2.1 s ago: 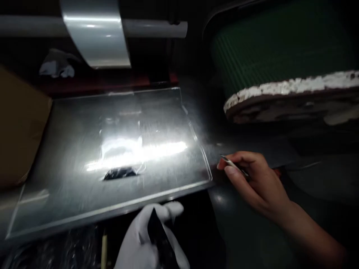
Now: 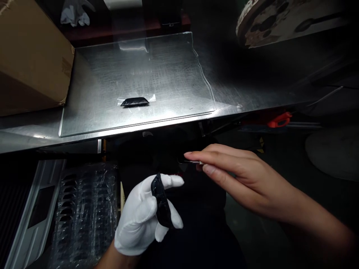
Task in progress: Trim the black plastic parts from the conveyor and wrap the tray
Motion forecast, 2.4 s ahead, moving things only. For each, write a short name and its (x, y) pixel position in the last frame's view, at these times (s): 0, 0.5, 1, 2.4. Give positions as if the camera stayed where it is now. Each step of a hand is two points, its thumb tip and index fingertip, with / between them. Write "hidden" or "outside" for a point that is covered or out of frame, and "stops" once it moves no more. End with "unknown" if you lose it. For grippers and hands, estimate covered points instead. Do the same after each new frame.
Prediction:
black plastic part: (162, 201) (164, 202) (165, 197) (142, 173)
small metal trimming knife: (201, 163) (179, 178) (179, 171) (172, 176)
left hand: (156, 194)/(173, 179) (167, 202)/(176, 190) (171, 197)/(175, 187) (135, 169)/(139, 159)
right hand: (206, 169)/(186, 157) (184, 183)/(166, 175) (182, 176)/(169, 166) (174, 180)/(178, 183)

